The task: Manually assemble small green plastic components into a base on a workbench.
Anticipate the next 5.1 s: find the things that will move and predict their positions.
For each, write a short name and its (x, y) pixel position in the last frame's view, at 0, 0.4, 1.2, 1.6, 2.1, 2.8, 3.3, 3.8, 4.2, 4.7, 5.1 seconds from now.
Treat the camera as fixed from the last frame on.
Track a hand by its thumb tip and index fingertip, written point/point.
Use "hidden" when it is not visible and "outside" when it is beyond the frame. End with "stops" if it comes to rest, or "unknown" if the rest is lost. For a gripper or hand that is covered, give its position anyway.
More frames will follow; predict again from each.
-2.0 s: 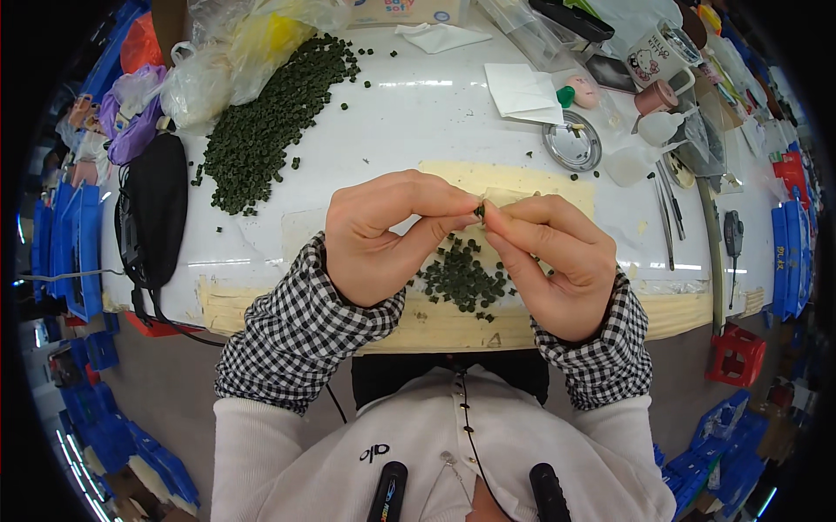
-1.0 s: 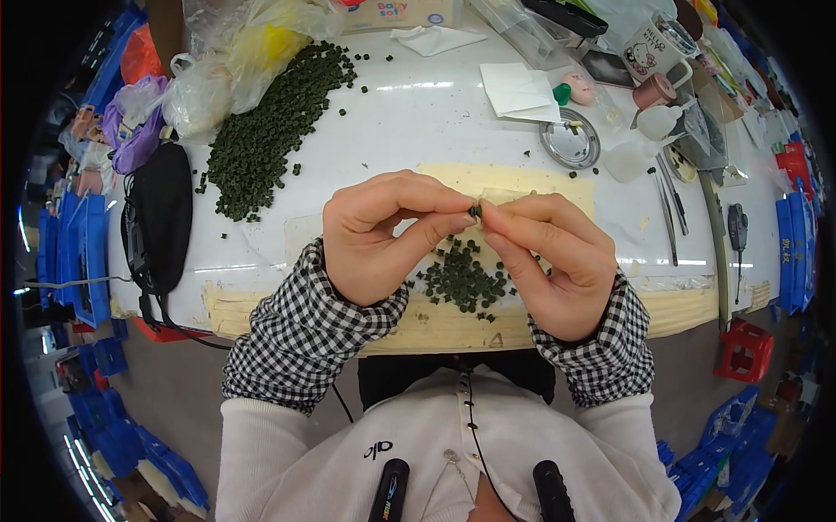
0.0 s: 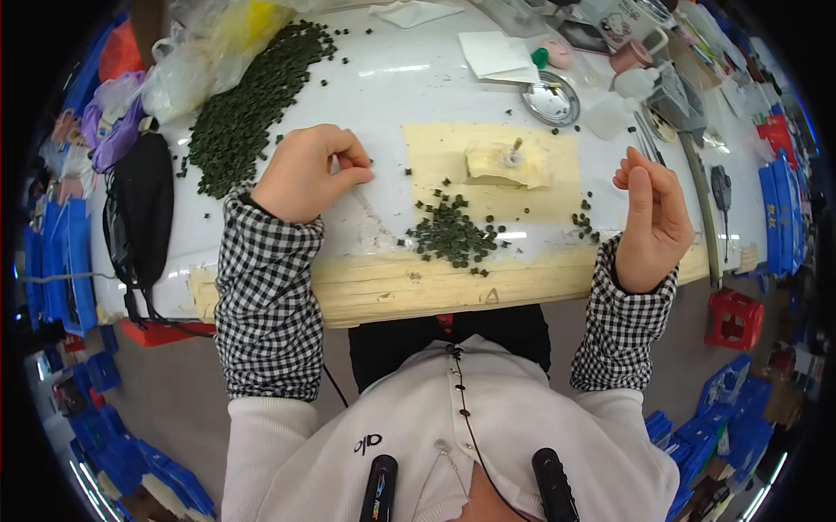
small green plastic base: hidden hidden (439, 125) (476, 131) (483, 143) (467, 117) (469, 119) (460, 117) stops
left hand: (364, 176)/(358, 167) (360, 146)/(357, 139) (415, 131)/(434, 106) (457, 139)/(467, 118) (471, 162)/(473, 135) (443, 141)/(459, 113) (447, 144)/(457, 117) (434, 142)/(426, 78) (444, 138)/(421, 68) (440, 141)/(446, 114) (441, 140)/(448, 109)
right hand: (629, 171)/(627, 152) (605, 205)/(609, 197) (584, 166)/(587, 152) (502, 142)/(500, 119) (496, 153)/(487, 128) (489, 157)/(469, 107) (489, 157)/(468, 109) (481, 160)/(464, 105) (484, 162)/(464, 103) (489, 160)/(467, 105) (491, 161)/(467, 114)

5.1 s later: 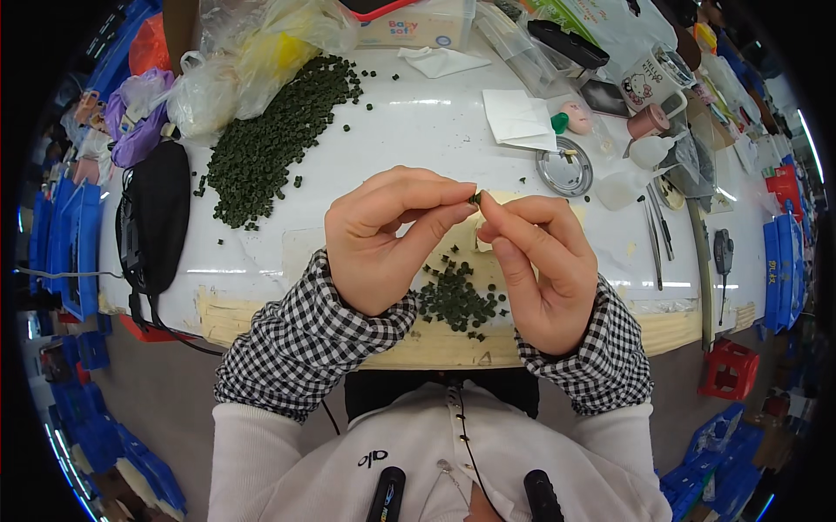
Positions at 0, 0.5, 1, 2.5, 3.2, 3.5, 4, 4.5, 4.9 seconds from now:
small green plastic base: (474, 200) (476, 204) (475, 205) (485, 220) (497, 242) (497, 241) (493, 234) (485, 218) (482, 213)
thin needle applicator: hidden hidden hidden (589, 224) (531, 232) (529, 232) hidden hidden hidden
left hand: (456, 217)/(466, 189) (459, 221)/(469, 197) (460, 223)/(468, 198) (468, 231)/(480, 213) (477, 251)/(491, 234) (477, 251)/(491, 234) (474, 244)/(485, 228) (469, 231)/(480, 210) (463, 227)/(475, 208)
right hand: (501, 243)/(483, 198) (505, 242)/(484, 201) (503, 245)/(485, 204) (590, 225)/(598, 218) (549, 218)/(545, 214) (548, 219)/(545, 214) (528, 213)/(539, 211) (508, 255)/(497, 215) (515, 250)/(507, 208)

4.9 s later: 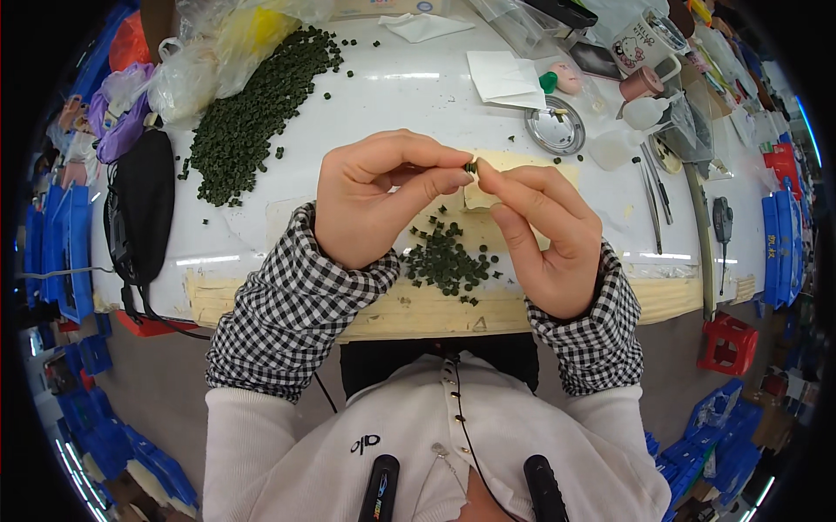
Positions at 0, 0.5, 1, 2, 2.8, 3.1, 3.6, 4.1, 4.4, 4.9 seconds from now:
small green plastic base: (470, 167) (429, 229) hidden hidden hidden hidden hidden hidden hidden hidden
left hand: (451, 183)/(462, 162) (414, 226)/(426, 214) (360, 172)/(356, 164) (407, 182)/(437, 164) (418, 195)/(431, 170) (424, 204)/(431, 171) (424, 212)/(434, 186) (416, 196)/(426, 171) (414, 191)/(421, 161) (415, 191)/(425, 170)
right hand: (507, 205)/(496, 159) (600, 234)/(602, 224) (589, 230)/(596, 227) (468, 204)/(456, 181) (469, 201)/(458, 176) (467, 200)/(461, 178) (461, 201)/(458, 181) (458, 210)/(442, 174) (456, 210)/(439, 172) (455, 211)/(435, 173)

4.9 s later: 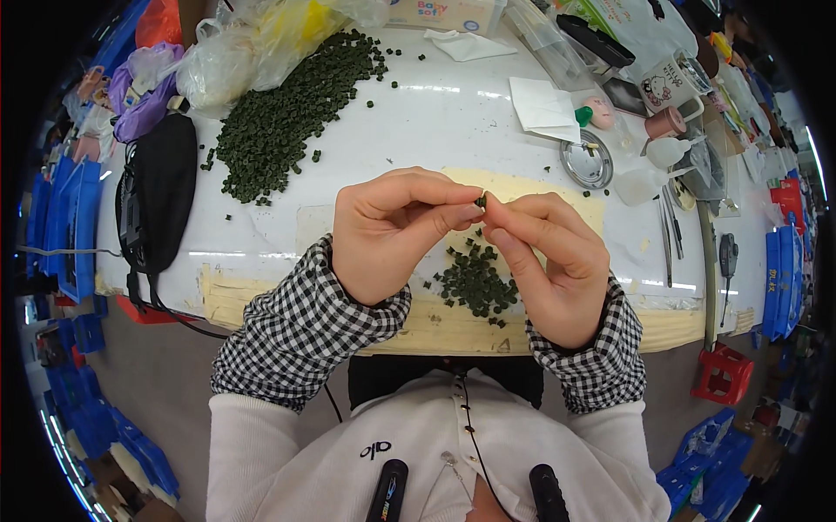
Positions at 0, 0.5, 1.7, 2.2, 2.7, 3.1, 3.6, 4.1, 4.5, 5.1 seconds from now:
small green plastic base: (479, 201) (480, 204) (484, 209) (492, 220) (492, 221) (491, 221) (490, 217) (491, 219) (489, 224) (464, 256)
thin needle applicator: hidden hidden (547, 210) (538, 216) (534, 215) (564, 210) (555, 211) (563, 220) stops
left hand: (462, 214)/(475, 195) (463, 216)/(475, 197) (469, 218)/(477, 202) (475, 232)/(485, 213) unknown
right hand: (498, 237)/(486, 199) (500, 241)/(486, 201) (557, 218)/(565, 209) (559, 211)/(554, 199) (555, 210)/(550, 203) (577, 208)/(584, 207) (564, 218)/(574, 208) (513, 264)/(502, 221) (511, 266)/(496, 226) (622, 262)/(626, 253)

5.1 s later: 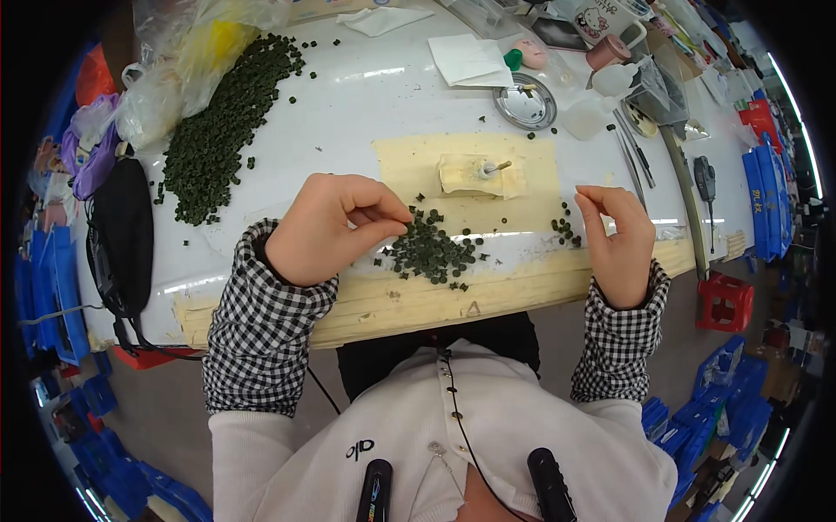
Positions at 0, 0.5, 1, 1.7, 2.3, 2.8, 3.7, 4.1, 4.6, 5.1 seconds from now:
small green plastic base: hidden hidden hidden (394, 179) (399, 181) (386, 176) (403, 183) (405, 188) (387, 172) (382, 163)
small green plastic cap: hidden hidden hidden (430, 179) (431, 172) (424, 176) (416, 178) (411, 185) hidden hidden
left hand: (397, 228)/(405, 216) (313, 167)/(314, 160) (342, 179)/(337, 169) (375, 182)/(395, 166) (377, 191)/(392, 168) (374, 189)/(379, 166) (386, 196)/(391, 173) (392, 207)/(394, 184) (377, 187)/(374, 165) (370, 183)/(370, 161)
right hand: (585, 200)/(587, 190) (566, 201)/(575, 201) (562, 203)/(564, 194) (435, 186)/(416, 166) (440, 179)/(412, 165) (435, 179)/(405, 168) (429, 186)/(406, 167) (424, 194)/(403, 168) (417, 210)/(388, 156) (423, 207)/(391, 157)

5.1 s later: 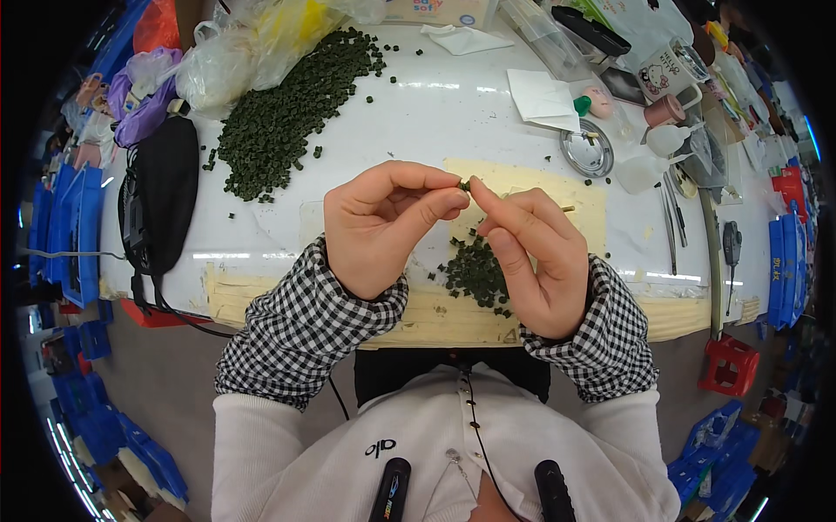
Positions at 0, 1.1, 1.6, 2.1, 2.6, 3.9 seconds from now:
small green plastic base: (464, 185) (469, 191) (468, 196) (474, 201) (477, 203) hidden
thin needle applicator: (567, 209) (567, 209) (567, 209) (567, 209) (559, 208) (523, 211)
left hand: (448, 201)/(451, 180) (453, 207)/(457, 186) (452, 208)/(457, 191) (454, 211)/(459, 197) (458, 213)/(464, 199) unknown
right hand: (494, 234)/(477, 183) (498, 233)/(478, 187) (495, 238)/(473, 192) (582, 210)/(589, 190) (567, 215)/(570, 203) (534, 200)/(531, 196)

